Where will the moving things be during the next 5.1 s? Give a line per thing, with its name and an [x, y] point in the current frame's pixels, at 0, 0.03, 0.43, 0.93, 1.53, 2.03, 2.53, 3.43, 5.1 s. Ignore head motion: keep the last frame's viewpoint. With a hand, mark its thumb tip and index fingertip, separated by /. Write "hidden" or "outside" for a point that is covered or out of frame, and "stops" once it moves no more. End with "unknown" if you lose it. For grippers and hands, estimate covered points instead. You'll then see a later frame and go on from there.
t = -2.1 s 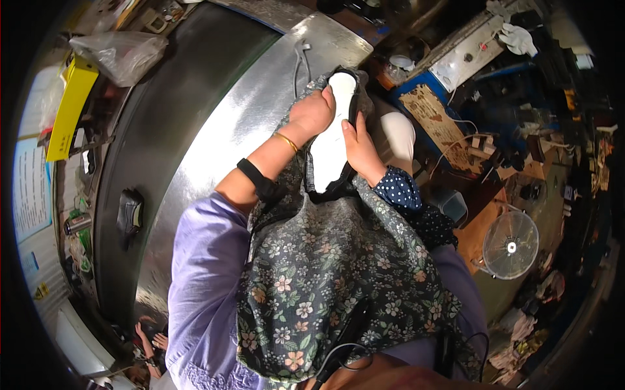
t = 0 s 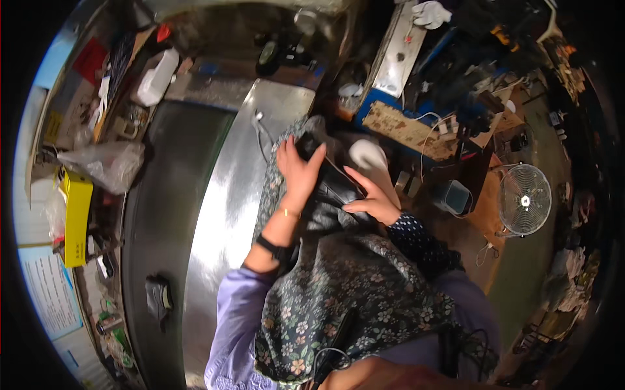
black leather shoe with white insole: [327, 175] [330, 175] [492, 87] [523, 79] [518, 78] [516, 59] [512, 52] hidden [504, 85]
black leather shoe with white insole: [158, 299] [158, 299] [158, 299] [158, 299] [158, 299] [158, 299] [158, 299] [148, 269] [317, 186]
left hand: [321, 152]/[291, 139] [323, 154]/[291, 136] [314, 207]/[311, 190] [314, 204]/[310, 190] [313, 201]/[310, 189] [313, 200]/[309, 191] [247, 206]/[250, 206] [174, 281]/[162, 290] [317, 157]/[310, 146]
right hand: [348, 207]/[345, 171] [355, 200]/[351, 166] [479, 118]/[495, 96] [502, 87]/[508, 68] [484, 91]/[497, 75] [488, 69]/[498, 55] [500, 61]/[510, 47] [362, 160]/[363, 151] [330, 173]/[331, 179]

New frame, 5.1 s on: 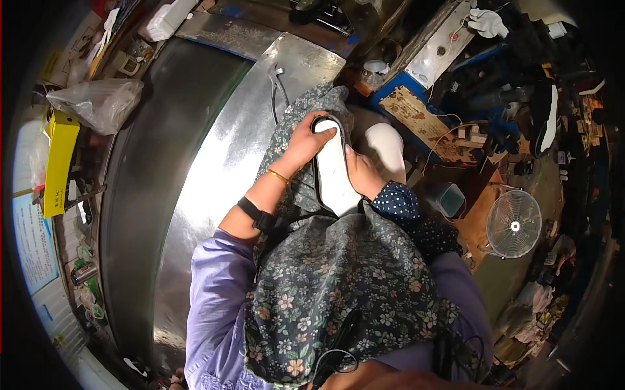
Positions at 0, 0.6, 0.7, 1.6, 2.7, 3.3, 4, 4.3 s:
black leather shoe with white insole: [545, 119] [545, 119] [545, 119] [545, 119] [515, 103] [325, 199] [278, 24] [275, 4]
black leather shoe with white insole: [334, 168] [337, 172] [340, 170] [324, 162] [229, 160] [229, 160] [235, 143] [232, 155]
left hand: [336, 131]/[329, 117] [337, 130]/[329, 115] [329, 120]/[335, 108] [315, 178]/[306, 170] [332, 183]/[334, 169] [328, 186]/[325, 174] [242, 151]/[219, 137] [226, 134]/[214, 125]
right hand: [343, 151]/[341, 156] [344, 180]/[351, 163] [344, 165]/[349, 153] [331, 168]/[345, 146] [497, 138]/[534, 128] [348, 207]/[334, 182] [274, 30]/[284, 15] [260, 159]/[263, 132]

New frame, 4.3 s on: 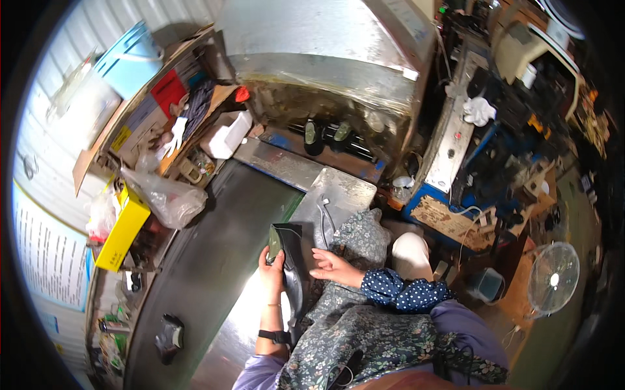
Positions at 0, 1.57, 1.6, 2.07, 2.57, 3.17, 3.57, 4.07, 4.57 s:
black leather shoe with white insole: [290, 268] [539, 159] [540, 159] [542, 149] [541, 131] hidden hidden hidden hidden
black leather shoe with white insole: [169, 338] [169, 338] [169, 338] [169, 338] [169, 338] [170, 322] [170, 319] [180, 323] [338, 258]
left hand: [286, 251]/[274, 243] [358, 293]/[357, 284] [359, 294]/[357, 285] [349, 293]/[349, 286] [211, 329]/[204, 330] [180, 320]/[183, 321] [173, 336]/[161, 344] [192, 332]/[189, 331] [330, 274]/[355, 265]
right hand: [313, 272]/[315, 251] [520, 179]/[531, 158] [520, 178]/[532, 158] [527, 160]/[540, 145] [523, 146]/[522, 133] [433, 251]/[434, 241] [437, 245]/[442, 235] [412, 234]/[409, 226] [384, 204]/[385, 176]

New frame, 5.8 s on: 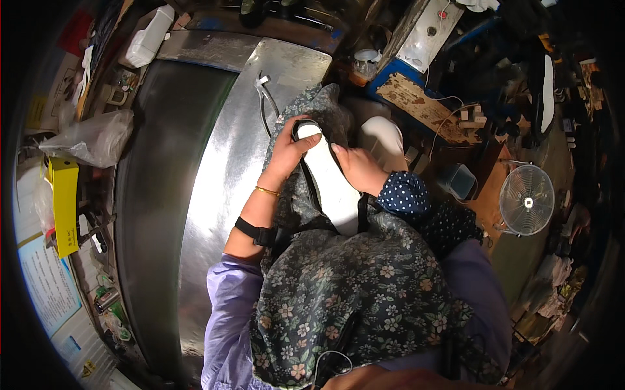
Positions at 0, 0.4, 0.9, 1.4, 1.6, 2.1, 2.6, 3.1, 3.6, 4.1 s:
black leather shoe with white insole: [543, 93] [543, 93] [543, 93] [543, 93] [543, 93] [543, 93] [548, 89] [301, 166] [393, 200] [332, 39]
black leather shoe with white insole: [330, 179] [341, 177] [328, 170] [315, 171] [319, 170] [254, 163] [246, 169] [246, 169] [246, 169] [252, 143]
left hand: [320, 136]/[313, 120] [324, 131]/[315, 117] [280, 122]/[300, 113] [299, 157]/[288, 149] [311, 180]/[295, 164] [268, 219]/[239, 192] [295, 195]/[291, 176] [287, 124]/[311, 124] [350, 188]/[346, 161] [266, 163]/[231, 144]
right hand: [332, 155]/[337, 155] [350, 142]/[343, 153] [332, 151]/[338, 135] [321, 161]/[335, 136] [329, 161]/[336, 136] [473, 70]/[473, 59] [532, 100]/[553, 91] [339, 207]/[346, 160] [420, 205]/[428, 179] [347, 47]/[353, 36]

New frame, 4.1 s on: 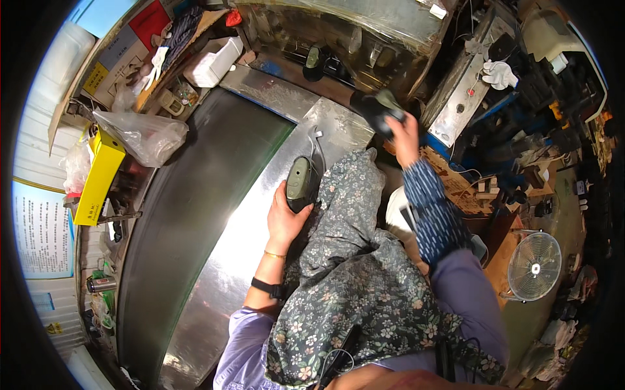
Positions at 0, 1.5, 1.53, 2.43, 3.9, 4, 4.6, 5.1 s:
black leather shoe with white insole: [379, 111] [367, 92] [367, 92] [367, 92] [365, 106] [364, 131] [310, 239] [310, 245]
black leather shoe with white insole: [301, 187] [556, 151] [557, 151] [565, 131] [547, 177] stops
metal lasting pliers: [316, 146] [316, 146] [316, 146] [316, 146] [316, 146] [317, 148] [321, 155] [329, 166]
left hand: [308, 208]/[281, 184] [338, 227]/[340, 223] [338, 226]/[340, 222] [336, 223]/[336, 223] [341, 171]/[325, 148] [354, 180]/[334, 147] [307, 221]/[278, 190] [318, 241]/[268, 202]
right hand: [392, 121]/[397, 112] [533, 165]/[547, 149] [531, 167]/[544, 150] [541, 140]/[552, 125] [386, 102]/[379, 100] [392, 118]/[380, 109] [325, 161]/[333, 150] [337, 175]/[333, 175]

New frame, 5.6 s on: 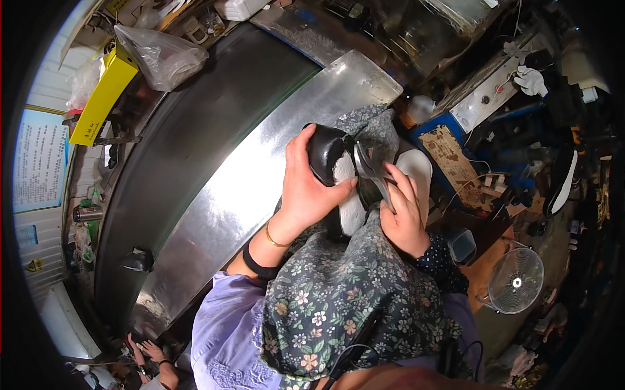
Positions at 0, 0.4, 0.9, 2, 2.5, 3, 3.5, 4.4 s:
black leather shoe with white insole: [340, 177] [346, 178] [345, 178] [345, 190] [342, 186] [353, 182] [351, 180] [397, 175]
metal lasting pliers: [371, 171] [374, 168] [375, 172] [372, 181] [386, 197] [397, 163] [362, 143] [317, 113]
left hand: [348, 181]/[310, 126] [354, 184]/[322, 129] [351, 183]/[318, 129] [350, 182]/[336, 125] [347, 144]/[341, 122] [365, 170]/[354, 120] [358, 166]/[347, 116] [388, 212]/[406, 163]
right hand: [389, 204]/[382, 179] [388, 209]/[391, 182] [392, 210]/[391, 182] [403, 203]/[405, 198] [406, 226]/[395, 205] [400, 191]/[408, 185] [378, 168]/[386, 170] [410, 152]/[390, 150]

